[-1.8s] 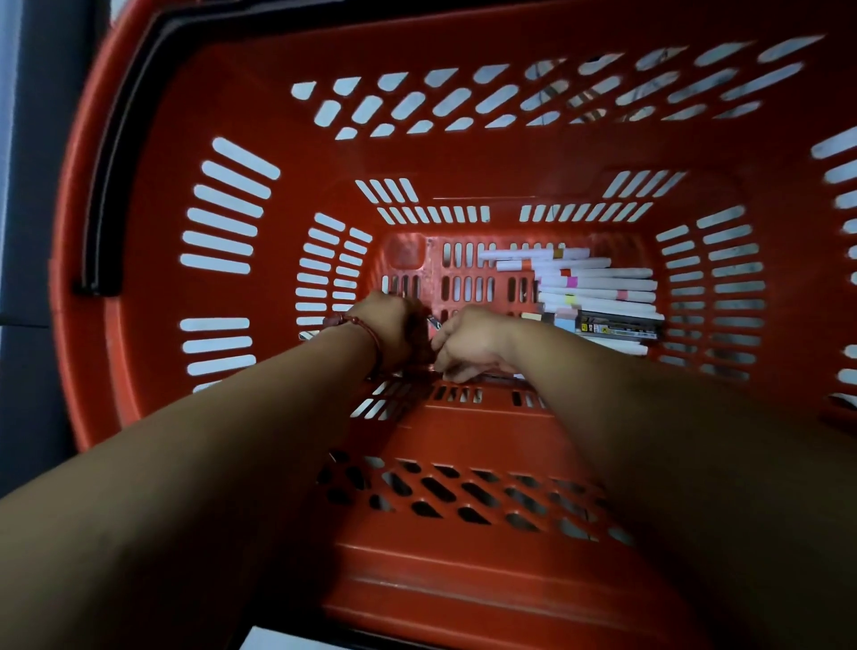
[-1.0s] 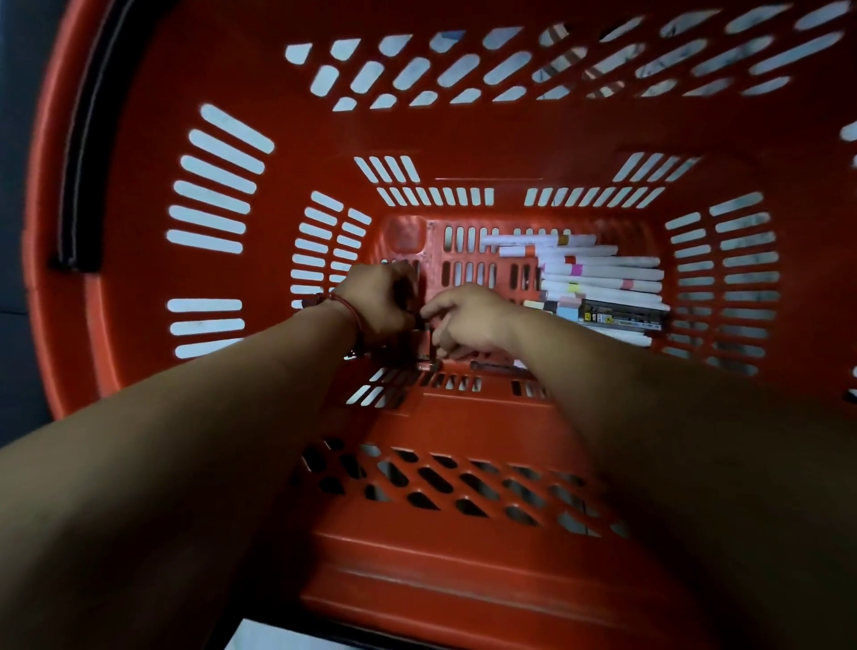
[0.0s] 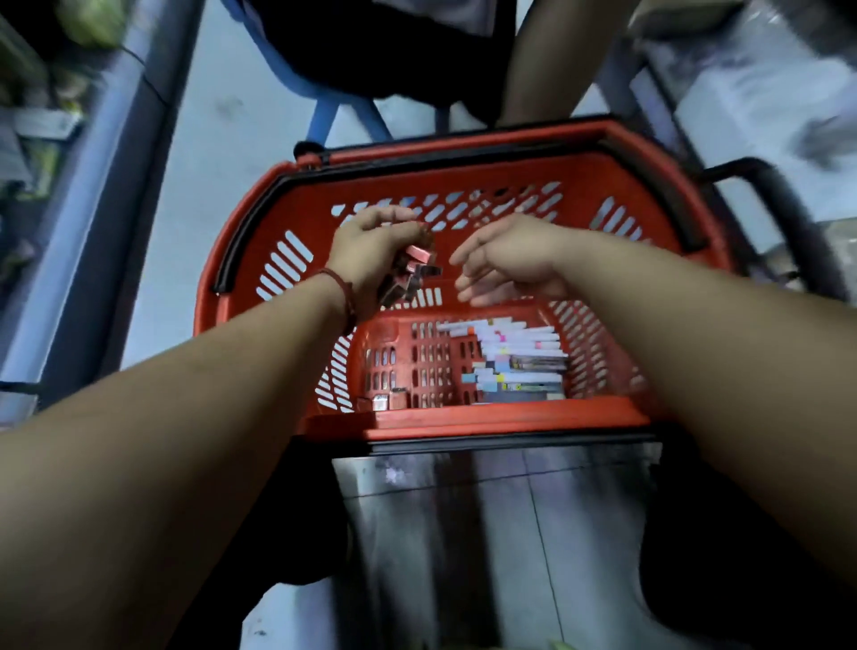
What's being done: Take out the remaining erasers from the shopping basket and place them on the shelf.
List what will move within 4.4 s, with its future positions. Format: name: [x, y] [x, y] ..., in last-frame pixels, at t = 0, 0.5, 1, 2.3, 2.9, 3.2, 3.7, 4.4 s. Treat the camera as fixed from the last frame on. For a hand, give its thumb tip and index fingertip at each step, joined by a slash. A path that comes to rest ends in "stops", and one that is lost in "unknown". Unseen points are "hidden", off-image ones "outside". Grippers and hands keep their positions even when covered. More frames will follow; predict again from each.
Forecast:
bunch of red and black erasers: [408, 272] [668, 214] hidden hidden hidden hidden hidden hidden
left hand: [425, 244]/[416, 227] [748, 95]/[707, 42] unknown
right hand: [468, 275]/[455, 271] [791, 160]/[779, 175] unknown

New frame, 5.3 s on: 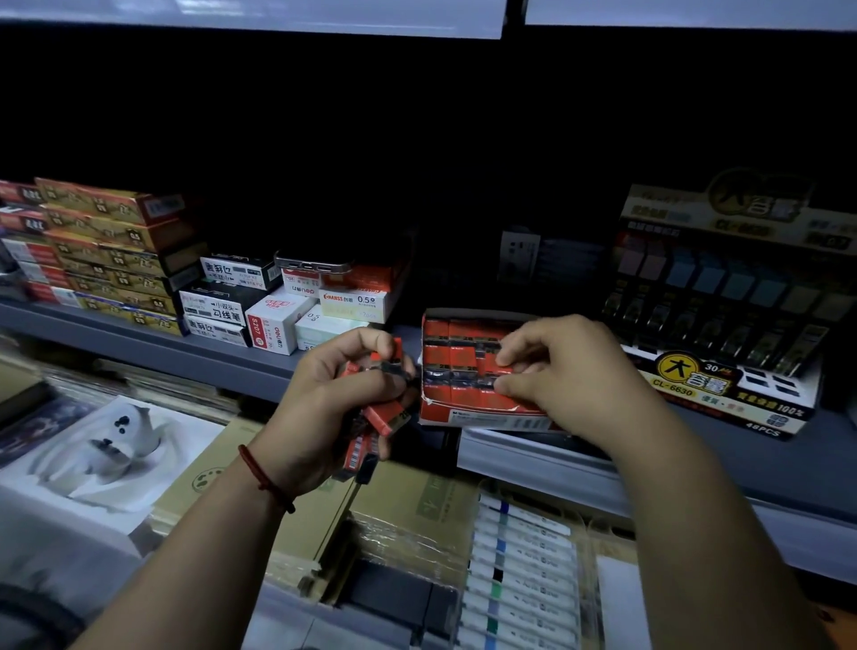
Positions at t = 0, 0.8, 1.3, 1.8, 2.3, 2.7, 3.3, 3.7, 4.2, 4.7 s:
bunch of red and black erasers: [374, 413] [373, 419] [367, 417] [374, 402] [384, 400] [383, 407] [356, 402] [356, 407] [349, 400] [359, 403]
red and black eraser: hidden [407, 350] [524, 350] [522, 354] [520, 358] [518, 361] hidden hidden hidden hidden
red and black eraser: hidden hidden hidden [380, 374] [498, 332] [548, 353] hidden hidden hidden hidden
red and black eraser: hidden hidden hidden hidden hidden hidden [399, 341] [424, 339] [446, 385] [440, 392]
left hand: [405, 389]/[394, 365] [413, 400]/[406, 374] [400, 383]/[403, 354] [387, 343]/[383, 334] [401, 333]/[399, 342] [405, 344]/[397, 351] [372, 319]/[396, 344] [387, 331]/[394, 355] [366, 320]/[379, 346] [381, 326]/[394, 351]
right hand: [492, 383]/[493, 361] [416, 350]/[415, 320] [533, 332]/[533, 308] [427, 349]/[436, 350] [493, 359]/[486, 322] [554, 344]/[533, 331] [413, 338]/[403, 329] [433, 346]/[432, 324] [463, 396]/[460, 390] [440, 380]/[458, 382]

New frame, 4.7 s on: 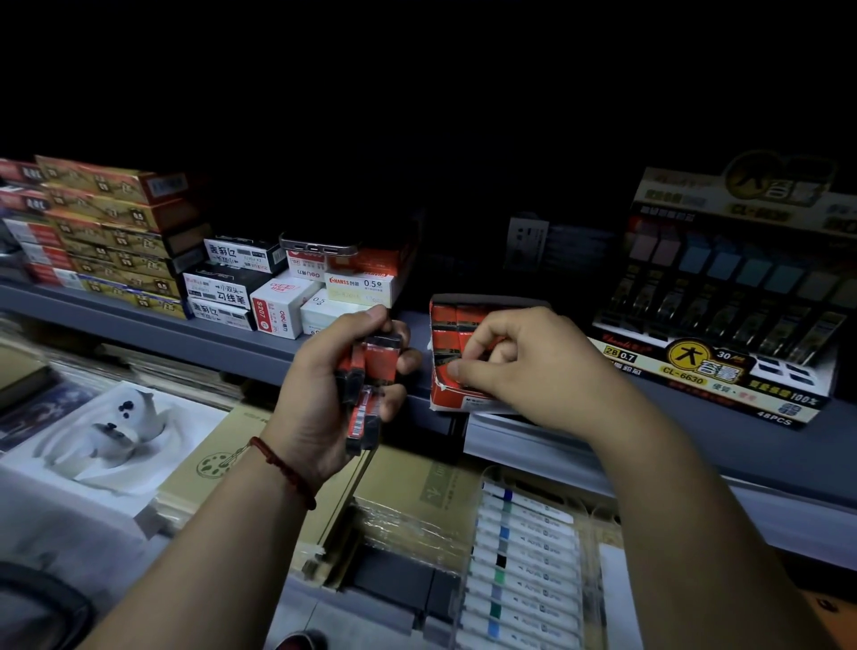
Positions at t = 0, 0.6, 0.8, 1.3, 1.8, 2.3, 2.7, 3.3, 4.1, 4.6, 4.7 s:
bunch of red and black erasers: [367, 386] [373, 397] [372, 394] [369, 386] [382, 387] [375, 384] [382, 384] [375, 392] [374, 408] stops
red and black eraser: hidden [403, 350] [443, 309] [454, 362] [463, 368] [472, 374] stops
red and black eraser: hidden hidden hidden hidden [383, 344] [517, 366] [500, 378] stops
red and black eraser: hidden hidden hidden hidden hidden hidden hidden [476, 335] [512, 362] [533, 379] [533, 379]
red and black eraser: hidden hidden hidden hidden hidden hidden hidden [383, 363] [393, 353] [537, 328] [562, 357]
left hand: [390, 309]/[403, 333] [393, 308]/[406, 309] [386, 310]/[388, 313] [376, 306]/[380, 321] [375, 295]/[385, 314] [383, 302]/[381, 318] [378, 298]/[391, 311] [349, 290]/[392, 320] [358, 280]/[408, 300] [362, 281]/[396, 307] [366, 283]/[393, 308]
right hand: [448, 365]/[466, 367] [390, 353]/[390, 340] [445, 307]/[440, 295] [433, 360]/[451, 354] [385, 351]/[399, 338] [526, 340]/[509, 335] [476, 347]/[483, 343] [493, 326]/[483, 308] [385, 351]/[384, 327] [527, 330]/[536, 333] [552, 356]/[574, 371]

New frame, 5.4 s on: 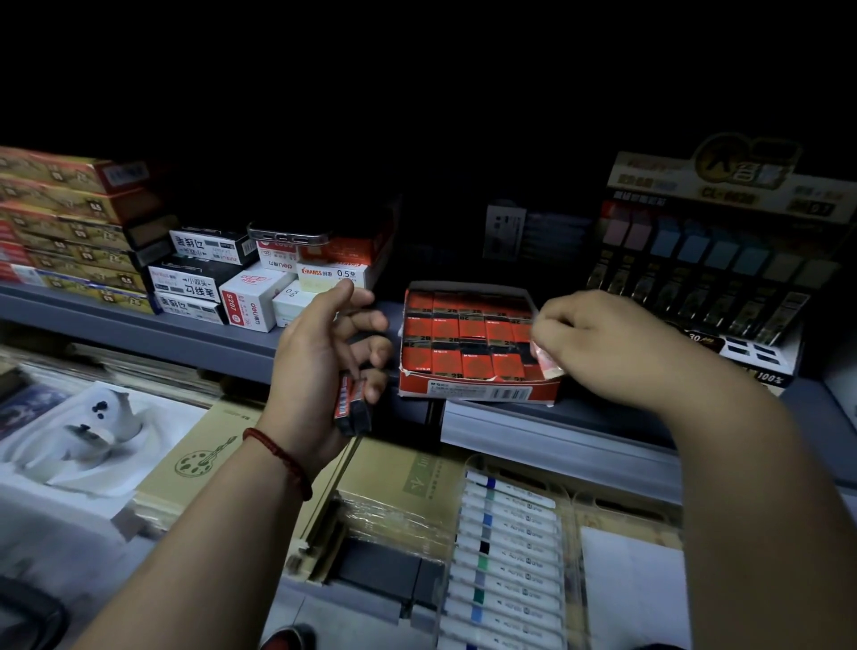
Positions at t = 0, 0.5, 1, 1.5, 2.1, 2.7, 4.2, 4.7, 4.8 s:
bunch of red and black erasers: [351, 403] [349, 401] [356, 379] hidden hidden hidden hidden hidden hidden
red and black eraser: hidden hidden hidden [416, 315] [473, 284] [454, 305] hidden hidden hidden
left hand: [353, 282]/[369, 301] [346, 281]/[364, 301] [313, 291]/[347, 303] [395, 335]/[403, 300] [417, 303]/[419, 273] [422, 302]/[416, 293] [204, 476]/[182, 398] outside unknown
right hand: [534, 320]/[546, 360] [531, 347]/[515, 343] [345, 408]/[364, 361] [437, 306]/[430, 299] [483, 268]/[471, 262] [455, 297]/[458, 285] [232, 439]/[236, 353] outside outside

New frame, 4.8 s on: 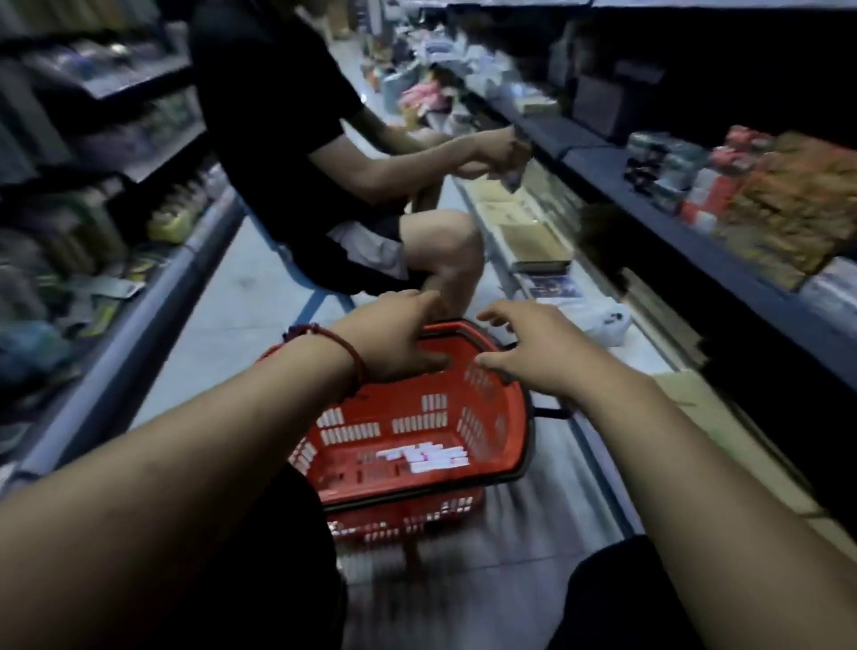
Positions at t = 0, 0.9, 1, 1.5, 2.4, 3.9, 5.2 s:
small bunch of red and black erasers: hidden [334, 517] [334, 517] [341, 525] [348, 528] [822, 396] outside
left hand: [450, 362]/[441, 319] [312, 530]/[324, 513] [322, 528]/[332, 510] [333, 542]/[355, 511] [356, 540]/[354, 541] [840, 372]/outside outside
right hand: [478, 360]/[480, 322] [363, 518]/[364, 500] [355, 531]/[359, 511] [367, 527]/[355, 521] [386, 508]/[379, 515] outside outside

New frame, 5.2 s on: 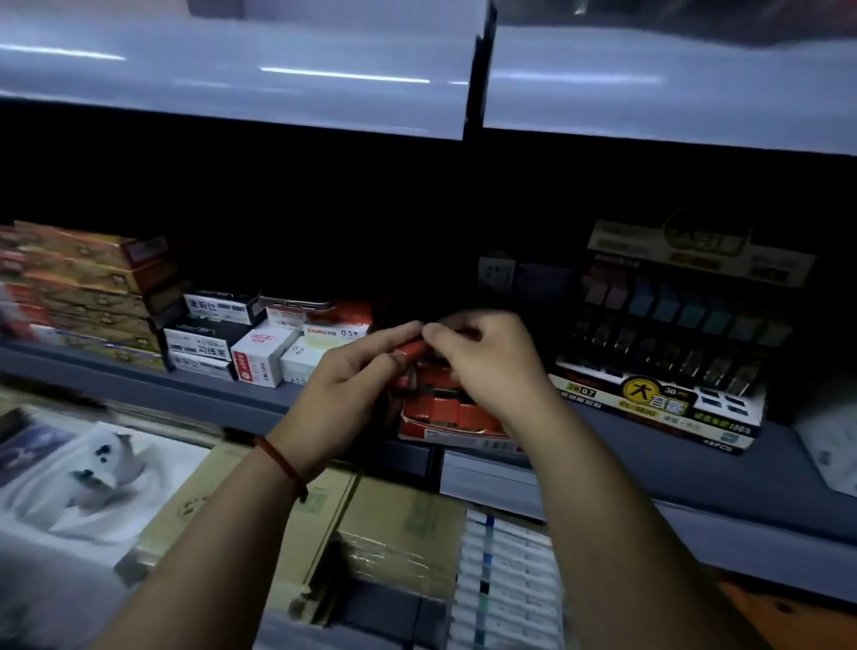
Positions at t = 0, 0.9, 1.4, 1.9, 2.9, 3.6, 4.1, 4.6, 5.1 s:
small bunch of red and black erasers: [406, 362] [376, 383] [376, 416] [374, 417] [368, 419] hidden hidden hidden hidden
red and black eraser: hidden [411, 367] [412, 377] [470, 358] hidden hidden hidden hidden hidden
red and black eraser: hidden hidden hidden hidden [391, 368] [418, 377] [416, 382] [430, 383] [445, 385]
red and black eraser: hidden hidden hidden hidden hidden [380, 364] [390, 365] [442, 367] [496, 394]
left hand: [397, 350]/[423, 321] [407, 375]/[411, 352] [406, 382]/[415, 389] [404, 355]/[418, 357] [385, 370]/[415, 360] [376, 377]/[388, 359] [381, 372]/[383, 362] [416, 383]/[416, 375] [457, 464]/[427, 375]
right hand: [434, 326]/[433, 345] [509, 343]/[511, 355] [490, 363]/[492, 342] [468, 356]/[478, 357] [413, 354]/[412, 338] [433, 366]/[429, 374] [434, 378]/[421, 359] [444, 353]/[447, 344] [496, 366]/[485, 360]

